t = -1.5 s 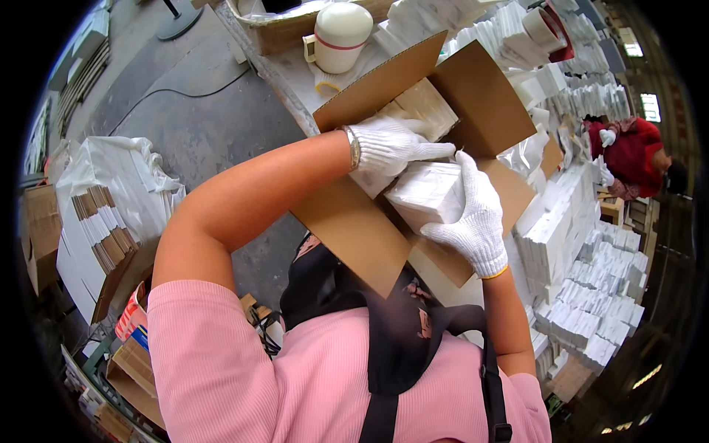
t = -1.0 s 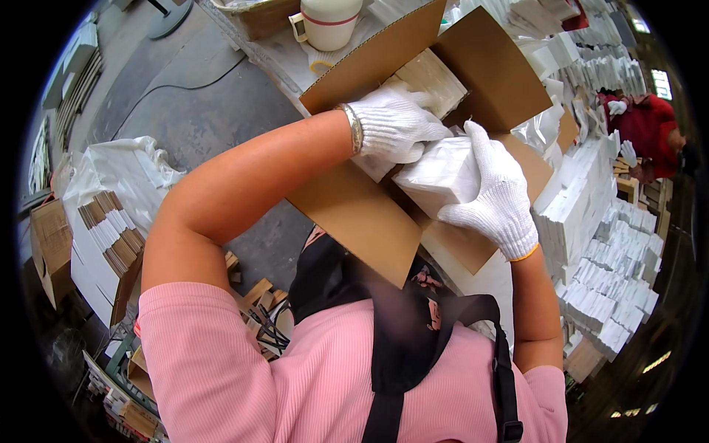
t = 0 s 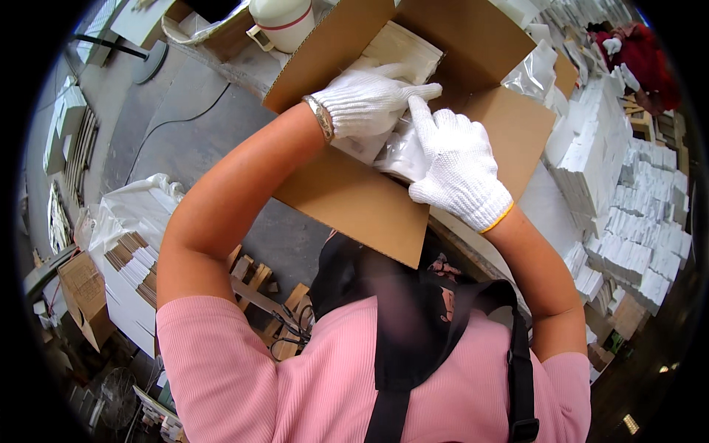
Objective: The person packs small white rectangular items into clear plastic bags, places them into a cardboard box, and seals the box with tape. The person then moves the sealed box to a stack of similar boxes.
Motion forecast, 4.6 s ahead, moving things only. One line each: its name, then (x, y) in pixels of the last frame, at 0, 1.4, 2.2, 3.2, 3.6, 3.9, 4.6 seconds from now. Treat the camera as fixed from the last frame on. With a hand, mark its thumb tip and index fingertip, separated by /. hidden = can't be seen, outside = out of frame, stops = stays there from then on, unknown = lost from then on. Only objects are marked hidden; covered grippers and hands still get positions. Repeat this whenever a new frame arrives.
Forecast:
plastic-wrapped bundle of white tiles: (405, 153) (409, 158) (416, 160) (411, 162) (409, 166) (410, 165) (393, 162)
left hand: (415, 109)/(434, 94) (401, 127)/(421, 104) (401, 184)/(420, 116) (383, 169)/(414, 123) (378, 153)/(409, 129) (380, 152)/(404, 131) (428, 157)/(421, 128)
right hand: (424, 178)/(419, 98) (432, 174)/(411, 101) (423, 190)/(437, 110) (429, 183)/(428, 129) (433, 180)/(424, 136) (442, 168)/(443, 156) (518, 259)/(525, 248)

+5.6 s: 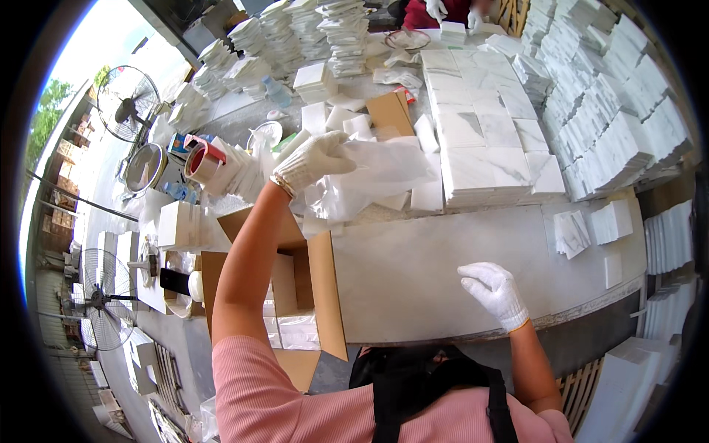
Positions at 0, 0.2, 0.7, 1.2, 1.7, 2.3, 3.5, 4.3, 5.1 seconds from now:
long clear plastic strip: (379, 172) (369, 175) (352, 190) (355, 187) (351, 188) (348, 190) (298, 127) (335, 91) (486, 96)
left hand: (351, 162)/(350, 147) (357, 154)/(358, 156) (362, 167)/(360, 159) (354, 162)/(356, 166) (353, 172)/(349, 168) (334, 162)/(343, 165) (292, 91)/(305, 79) (321, 113)/(325, 101) (355, 158)/(350, 150)
right hand: (465, 283)/(464, 272) (422, 237)/(421, 224) (366, 190)/(389, 176) (373, 180)/(377, 171) (389, 165)/(397, 161) (366, 181)/(380, 177) (322, 68)/(331, 18) (334, 43)/(343, 48) unknown

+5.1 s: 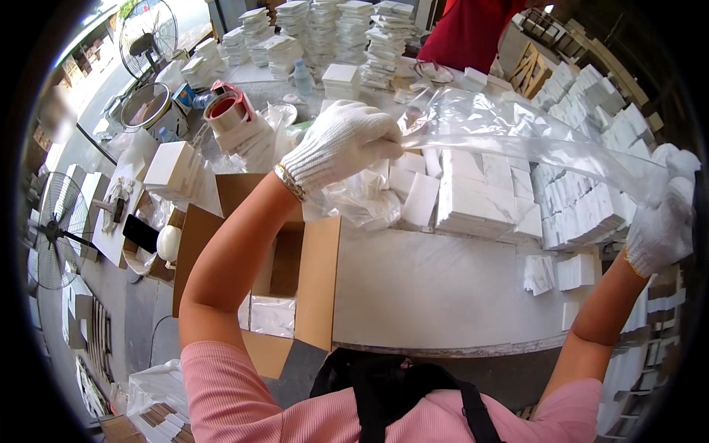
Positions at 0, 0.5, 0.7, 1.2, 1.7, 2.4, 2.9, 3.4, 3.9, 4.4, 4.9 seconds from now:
long clear plastic strip: (521, 133) (488, 367) (463, 365) (423, 350) (403, 341) (425, 307) (434, 297) (426, 282) (432, 285) (429, 282) (436, 282)
left hand: (392, 152)/(389, 145) (430, 393)/(427, 388) (416, 379)/(413, 375) (395, 362)/(393, 352) (378, 352)/(375, 337) (424, 289)/(420, 290) (420, 271)/(415, 277) (410, 258)/(403, 256) (409, 263)/(401, 260) (413, 267)/(405, 264) (415, 263)/(407, 259)
right hand: (664, 181)/(670, 156) (526, 331)/(535, 322) (483, 339)/(493, 327) (439, 340)/(446, 328) (421, 326)/(428, 312) (434, 297)/(418, 266) (453, 286)/(450, 270) (445, 264)/(448, 248) (480, 183)/(483, 171) (442, 155)/(452, 152) (457, 140)/(472, 134)

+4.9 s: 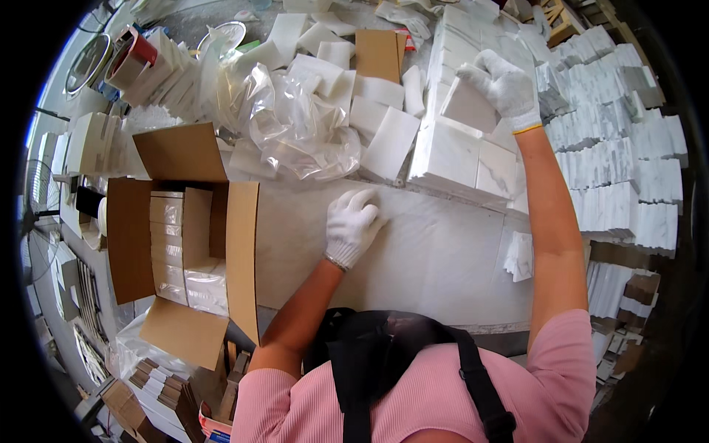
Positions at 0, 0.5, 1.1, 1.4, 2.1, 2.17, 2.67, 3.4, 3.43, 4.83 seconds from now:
long clear plastic strip: (404, 249) (386, 230) (394, 228) (392, 228) (392, 227) (392, 234) (384, 276) (385, 275) (385, 275) (383, 295)
white marble tile with grey corner: (470, 105) (395, 286) (388, 279) (386, 287) (390, 291) stops
left hand: (382, 220)/(371, 216) (382, 213)/(372, 212) (382, 211)/(371, 210) (382, 212)/(371, 210) (381, 222)/(374, 218) (381, 239)/(376, 234) (359, 298)/(358, 295) (399, 293)/(400, 280) (404, 293)/(407, 278) (366, 315)/(383, 299)
right hand: (458, 74)/(480, 70) (377, 265)/(396, 254) (388, 297)/(379, 255) (387, 301)/(376, 261) (399, 271)/(419, 212) (403, 264)/(415, 215) (410, 312)/(416, 306) (363, 314)/(357, 291) (363, 315)/(356, 295) (476, 103)/(491, 98)

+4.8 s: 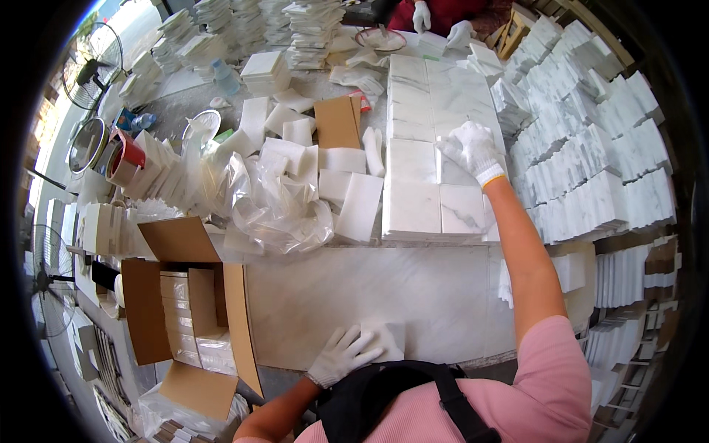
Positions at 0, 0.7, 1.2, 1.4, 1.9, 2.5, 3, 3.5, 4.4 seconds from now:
long clear plastic strip: (385, 343) (385, 343) (385, 343) (385, 343) (379, 364) (386, 349) (383, 360) (385, 388) (396, 290)
white marble tile with faint mottling: (459, 166) (397, 326) (379, 337) stops
left hand: (367, 364)/(381, 348) (358, 361)/(369, 352) (355, 364)/(357, 357) (355, 365)/(357, 357) (348, 383)/(341, 373) (372, 370)/(369, 367) (363, 395)/(361, 387) (348, 420)/(360, 416) (373, 295)/(379, 288)
right hand: (439, 146)/(454, 137) (385, 291)/(409, 285) (372, 333)/(378, 298) (384, 350)/(371, 310) (383, 351)/(387, 317) (395, 373)/(395, 357) (390, 405)/(387, 401) (412, 425)/(408, 426) (411, 275)/(416, 254)

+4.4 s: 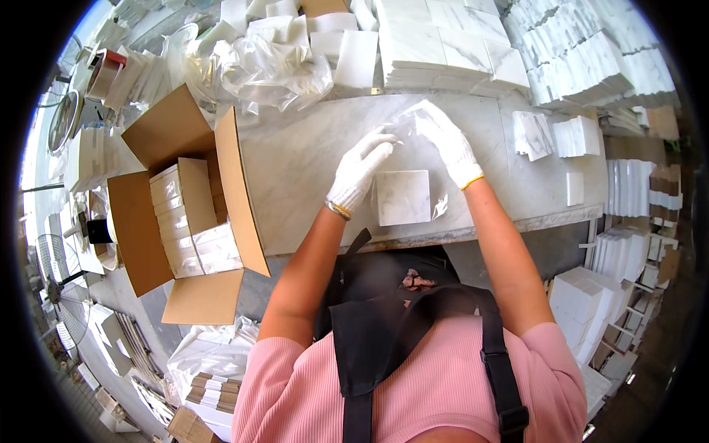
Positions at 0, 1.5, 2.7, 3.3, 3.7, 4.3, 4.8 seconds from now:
long clear plastic strip: (408, 150) (398, 151) (410, 133) (403, 123) (411, 210) (411, 218) (405, 203)
white marble tile with diagonal vein: hidden (447, 167) (406, 197) stops
left hand: (384, 147)/(389, 142) (382, 165)/(384, 161) (391, 135)/(371, 114) (402, 114)/(390, 82) (392, 263)/(396, 232) (390, 233)/(382, 239) (381, 235)/(373, 242)
right hand: (422, 123)/(423, 107) (467, 196)/(437, 126) (428, 135)/(449, 109) (420, 124)/(409, 121) (434, 252)/(432, 242) (418, 275)/(420, 270) (504, 168)/(511, 158)

